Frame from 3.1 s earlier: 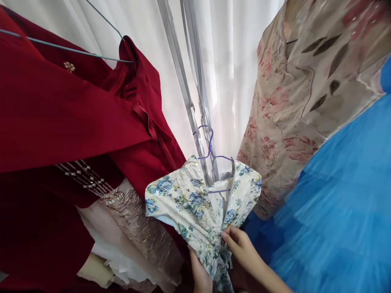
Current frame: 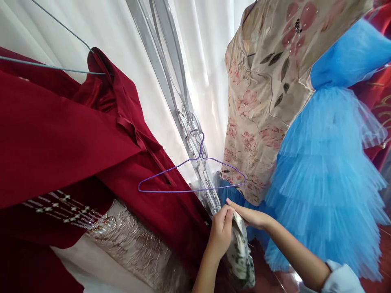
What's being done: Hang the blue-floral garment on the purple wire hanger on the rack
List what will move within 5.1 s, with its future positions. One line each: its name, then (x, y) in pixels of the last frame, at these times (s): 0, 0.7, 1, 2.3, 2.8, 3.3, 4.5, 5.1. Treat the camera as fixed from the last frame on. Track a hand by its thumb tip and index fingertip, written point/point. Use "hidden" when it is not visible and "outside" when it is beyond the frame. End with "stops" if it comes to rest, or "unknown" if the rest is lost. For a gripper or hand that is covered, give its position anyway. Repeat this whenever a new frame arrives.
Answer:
blue-floral white garment: (238, 244) (249, 207) (236, 218) (229, 233) (217, 228) (211, 225) (216, 209) (212, 200)
purple wire hanger: (198, 169) (198, 169) (198, 169) hidden hidden (195, 157) stops
left hand: (232, 210)/(237, 219) (221, 221)/(219, 225) (177, 242)/(181, 243) unknown
right hand: (228, 199)/(228, 218) (240, 159)/(237, 162) (241, 162)/(236, 163) (257, 267)/(215, 217) unknown

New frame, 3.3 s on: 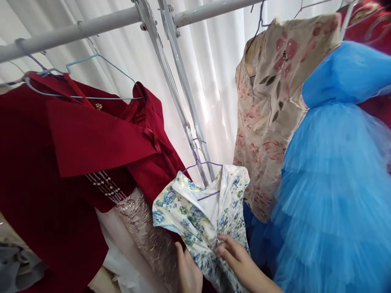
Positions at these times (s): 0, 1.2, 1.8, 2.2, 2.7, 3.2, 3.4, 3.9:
blue-floral white garment: (205, 224) (210, 210) (202, 199) (198, 192) (224, 227) (250, 263) (252, 223) (217, 220)
left hand: (191, 235)/(201, 227) (222, 247)/(228, 254) (197, 175)/(199, 182) (154, 168)/(158, 174) (190, 207)/(193, 213) (240, 242)/(247, 242) (221, 240)/(220, 231) (180, 225)/(183, 218)
right hand: (220, 247)/(216, 240) (200, 168)/(200, 176) (201, 176)/(203, 182) (211, 198)/(214, 203) (213, 208)/(215, 225) (251, 251)/(254, 252) (258, 181)/(260, 183) unknown

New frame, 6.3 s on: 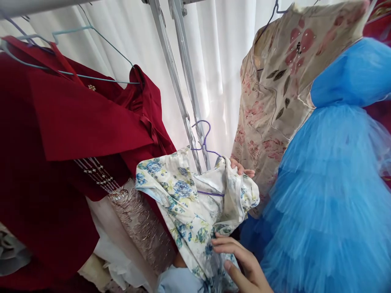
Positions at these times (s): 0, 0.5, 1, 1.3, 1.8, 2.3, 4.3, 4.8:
blue-floral white garment: (195, 216) (197, 219) (203, 213) (204, 207) (201, 210) (203, 201) (218, 204) (220, 236)
right hand: (226, 263)/(215, 253) (225, 261)/(215, 261) (231, 233)/(226, 234) (214, 234)/(215, 236) (214, 240)/(218, 248) (208, 200)/(212, 209) (211, 227)/(211, 230) (219, 214)/(216, 228)

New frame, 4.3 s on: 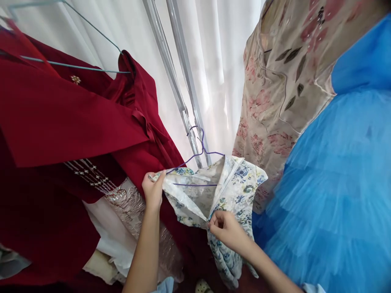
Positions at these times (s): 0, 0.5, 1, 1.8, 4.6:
blue-floral white garment: (220, 203) (222, 236) (254, 269) (241, 224) (202, 211)
left hand: (162, 172)/(156, 178) (206, 201)/(202, 206) (240, 252)/(243, 251) (216, 241)/(212, 236) (183, 230)/(194, 224)
right hand: (213, 227)/(213, 230) (221, 214)/(218, 227) (261, 276)/(261, 272) unknown

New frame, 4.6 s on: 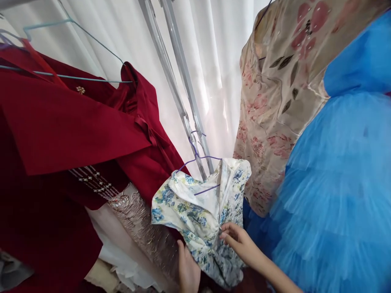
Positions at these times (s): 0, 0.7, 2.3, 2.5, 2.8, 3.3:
blue-floral white garment: (205, 216) (203, 204) (202, 208) (221, 225) (234, 275) (254, 236)
left hand: (187, 236)/(198, 230) (217, 234)/(216, 234) unknown
right hand: (222, 233)/(221, 233) (209, 218)/(213, 226) (206, 227)/(209, 231) (213, 210)/(213, 225) (223, 244)/(226, 248) (249, 188)/(251, 191)

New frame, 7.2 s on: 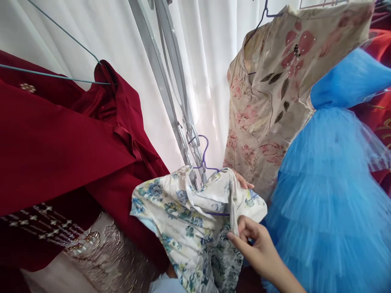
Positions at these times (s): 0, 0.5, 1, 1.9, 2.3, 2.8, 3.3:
blue-floral white garment: (199, 224) (194, 233) (205, 235) (213, 219) (215, 220) (198, 211) (233, 257)
right hand: (231, 233)/(242, 238) (230, 241)/(231, 245) (227, 240)/(228, 244) (212, 193)/(213, 203) (211, 188)/(212, 196) (216, 219)/(222, 225) (226, 224)/(226, 239)

